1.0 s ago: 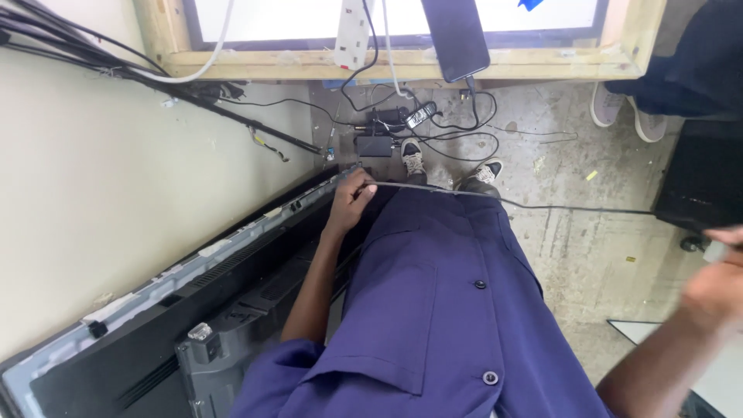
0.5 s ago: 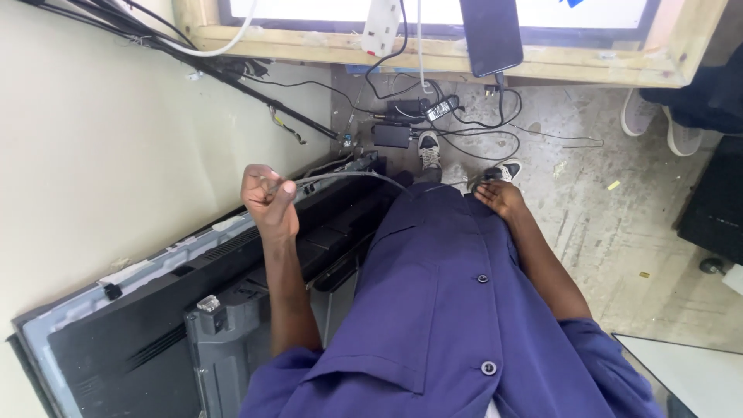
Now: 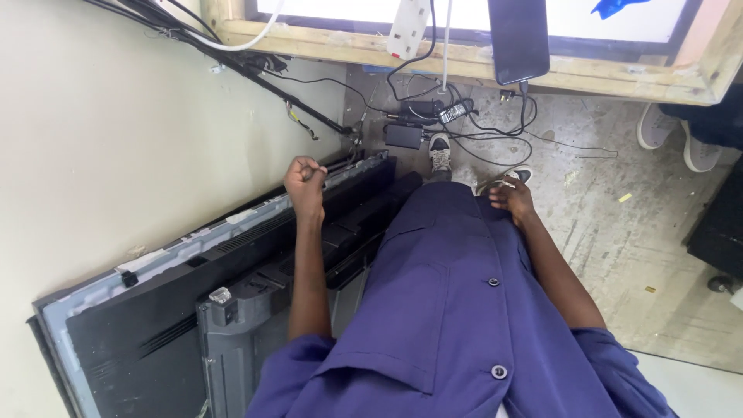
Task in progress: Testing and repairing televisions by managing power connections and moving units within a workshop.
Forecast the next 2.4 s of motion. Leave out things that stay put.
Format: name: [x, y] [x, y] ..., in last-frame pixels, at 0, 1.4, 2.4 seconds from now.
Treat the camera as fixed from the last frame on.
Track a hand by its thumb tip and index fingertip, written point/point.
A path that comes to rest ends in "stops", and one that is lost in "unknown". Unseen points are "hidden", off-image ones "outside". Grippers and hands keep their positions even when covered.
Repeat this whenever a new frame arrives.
dark grey power cable: [493, 180] [532, 122] [639, 17]
left hand: [324, 170]/[317, 168] [601, 133]/[607, 132] [738, 7]/[725, 8]
right hand: [500, 184]/[503, 175] [570, 208]/[568, 202] [645, 111]/[639, 101]

